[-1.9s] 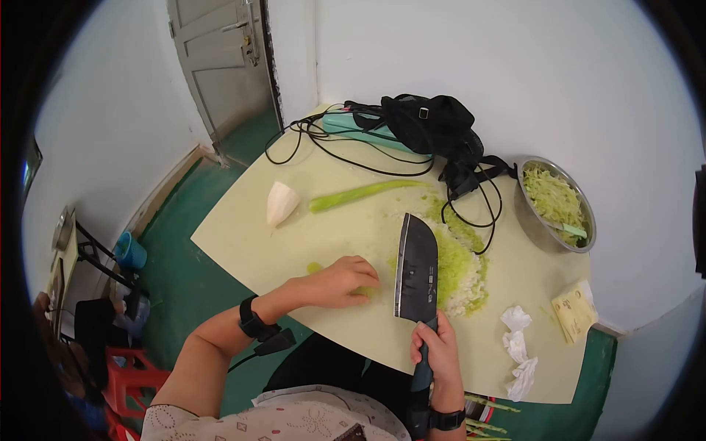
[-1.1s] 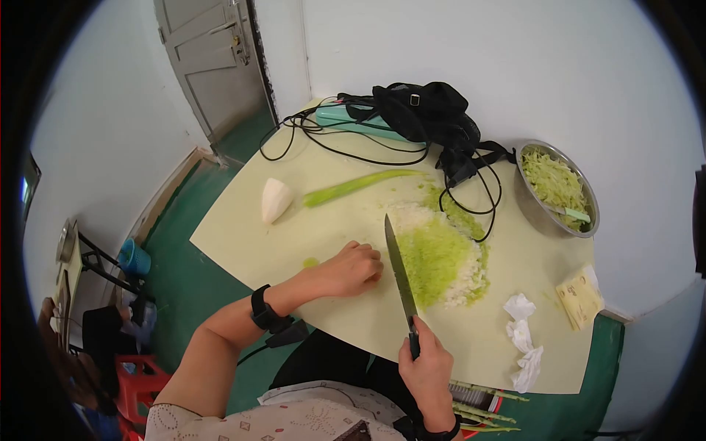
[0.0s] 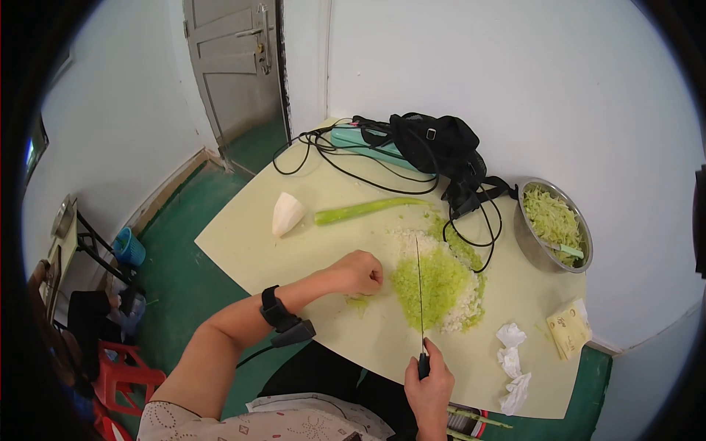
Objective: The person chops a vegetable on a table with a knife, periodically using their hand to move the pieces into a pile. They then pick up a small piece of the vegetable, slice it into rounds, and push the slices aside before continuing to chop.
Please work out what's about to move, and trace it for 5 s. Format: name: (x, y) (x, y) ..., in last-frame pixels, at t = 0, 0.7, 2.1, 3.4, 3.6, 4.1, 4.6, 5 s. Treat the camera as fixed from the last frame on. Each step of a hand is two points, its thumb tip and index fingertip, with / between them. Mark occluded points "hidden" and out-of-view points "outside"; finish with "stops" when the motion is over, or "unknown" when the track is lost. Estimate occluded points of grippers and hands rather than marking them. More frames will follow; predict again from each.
black kitchen knife: (421, 303) (419, 306) (413, 310) (407, 314) (400, 313) (402, 311) (382, 318) (377, 313)
left hand: (375, 286)/(374, 284) (381, 288)/(380, 278) (367, 297)/(367, 292) (353, 322)/(364, 300) (354, 319)/(364, 298) (354, 311)/(362, 298) (354, 312)/(359, 298) (360, 305)/(359, 292)
right hand: (415, 360)/(428, 341) (413, 361)/(426, 343) (407, 365)/(420, 347) (401, 366)/(414, 349) (398, 365)/(410, 347) (398, 363)/(411, 345) (385, 360)/(393, 344) (381, 352)/(388, 335)

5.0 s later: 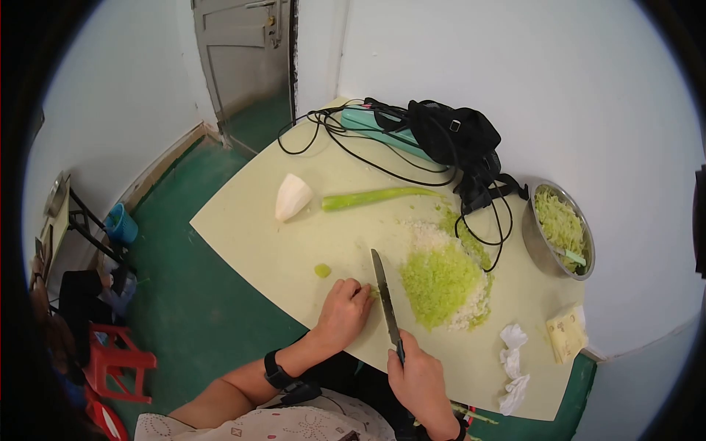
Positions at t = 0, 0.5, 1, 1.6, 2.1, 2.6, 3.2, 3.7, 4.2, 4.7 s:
black kitchen knife: (389, 311) (388, 308) (387, 297) (382, 297) (382, 296) (382, 294) (387, 292) (392, 288) (388, 287) (384, 287)
right hand: (393, 352)/(400, 334) (390, 351)/(401, 325) (389, 342)/(401, 305) (392, 348)/(397, 310) (398, 346)/(399, 308) (395, 343)/(396, 305) (400, 337)/(400, 300) (403, 330)/(405, 294) (399, 328)/(402, 292) (395, 330)/(398, 294)

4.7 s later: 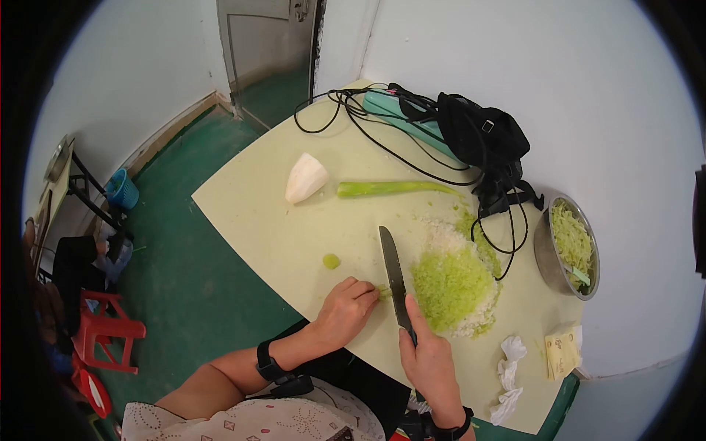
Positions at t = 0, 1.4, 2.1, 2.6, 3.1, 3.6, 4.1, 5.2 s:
black kitchen knife: (397, 288) (392, 282) (386, 287) (387, 284) (378, 289) (376, 287) (378, 284) (390, 289)
bunch of green celtuce strips: (382, 293) (377, 291) (375, 293) (372, 294) (370, 291) (370, 291) (370, 287) (364, 291)
left hand: (373, 302)/(376, 294) (368, 303)/(374, 295) (368, 304)/(372, 296) (364, 306)/(369, 300) (364, 305)/(369, 298) (362, 302)/(367, 297) (364, 297)/(365, 293) (356, 299)/(359, 289)
right hand: (404, 334)/(411, 297) (396, 330)/(405, 294) (393, 339)/(402, 301) (393, 330)/(402, 294) (389, 336)/(393, 297) (389, 337)/(391, 299) (392, 334)/(395, 297) (398, 336)/(407, 313)

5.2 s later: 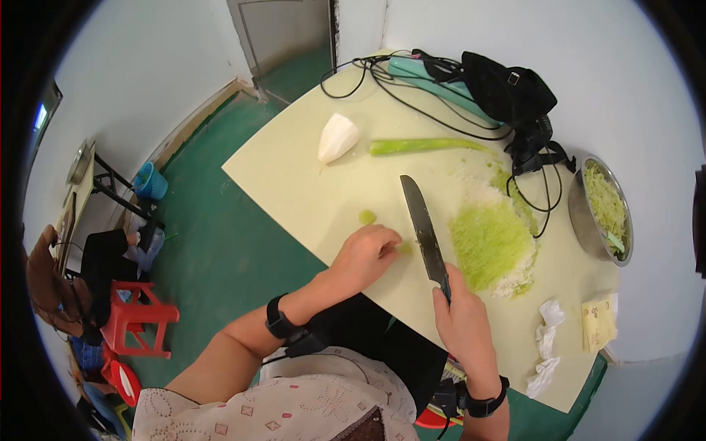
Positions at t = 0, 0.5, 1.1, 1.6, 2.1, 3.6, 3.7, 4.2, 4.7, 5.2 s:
black kitchen knife: (428, 240) (417, 247) (415, 237) (408, 241) (406, 242) (398, 239) (397, 237) (398, 238) (426, 231) (425, 231)
right hand: (437, 291)/(446, 267) (429, 299)/(437, 285) (426, 284)/(435, 278) (418, 291)/(427, 290) (419, 292)/(430, 291) (414, 287)/(426, 288) (410, 286)/(421, 288) (413, 286)/(424, 287) (434, 276)/(446, 278) (434, 276)/(446, 275)

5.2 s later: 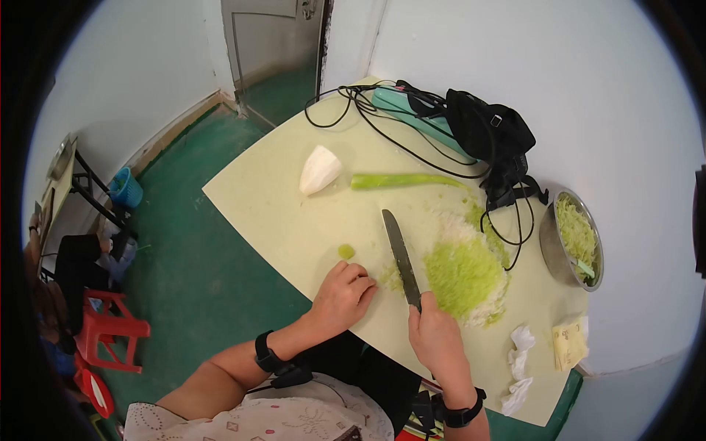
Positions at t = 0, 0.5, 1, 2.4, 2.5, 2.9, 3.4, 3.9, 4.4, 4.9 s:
black kitchen knife: (404, 268) (394, 268) (386, 271) (399, 268) (399, 268) (375, 277) (484, 267) (465, 257) (465, 263) (526, 271)
bunch of green celtuce strips: (389, 278) (389, 278) (389, 278) (389, 278) (389, 278) (389, 278) (441, 270) hidden hidden hidden
left hand: (372, 289)/(373, 282) (365, 277)/(366, 274) (363, 277)/(366, 273) (364, 276)/(363, 272) (363, 275)/(363, 271) (359, 272)/(362, 269) (362, 274)/(363, 272) stops
right hand: (411, 310)/(423, 308) (406, 312)/(416, 313) (396, 315)/(409, 314) (407, 311)/(418, 312) (406, 312)/(417, 312) (387, 326)/(399, 326) (490, 302)/(489, 303) (457, 318)/(462, 281) (461, 318)/(472, 286) (525, 307)/(527, 289)

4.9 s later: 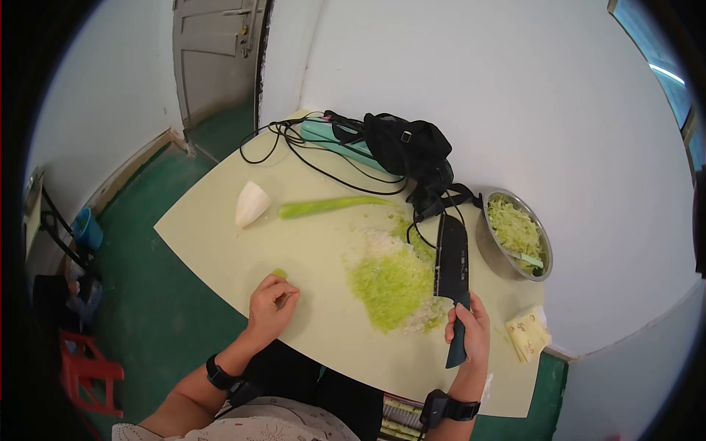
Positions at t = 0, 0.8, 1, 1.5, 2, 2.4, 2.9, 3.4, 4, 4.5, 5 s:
black kitchen knife: (452, 271) (391, 284) (369, 288) (336, 302) (332, 300) stops
small round celtuce piece: (279, 273) (278, 275) (290, 283) (333, 304) hidden hidden hidden hidden hidden hidden hidden
left hand: (295, 294)/(294, 293) (276, 284)/(276, 271) (290, 291)/(291, 280) (325, 316)/(328, 309) (324, 316)/(331, 309) (323, 315)/(331, 307) (322, 315)/(329, 308) stops
right hand: (458, 306)/(458, 288) (395, 334)/(397, 312) (376, 342)/(379, 318) (350, 358)/(354, 331) (343, 352)/(351, 331) (346, 355)/(354, 335) (344, 358)/(352, 337) (345, 360)/(352, 339) (342, 359)/(351, 339) (344, 362)/(351, 342) (344, 355)/(349, 336)

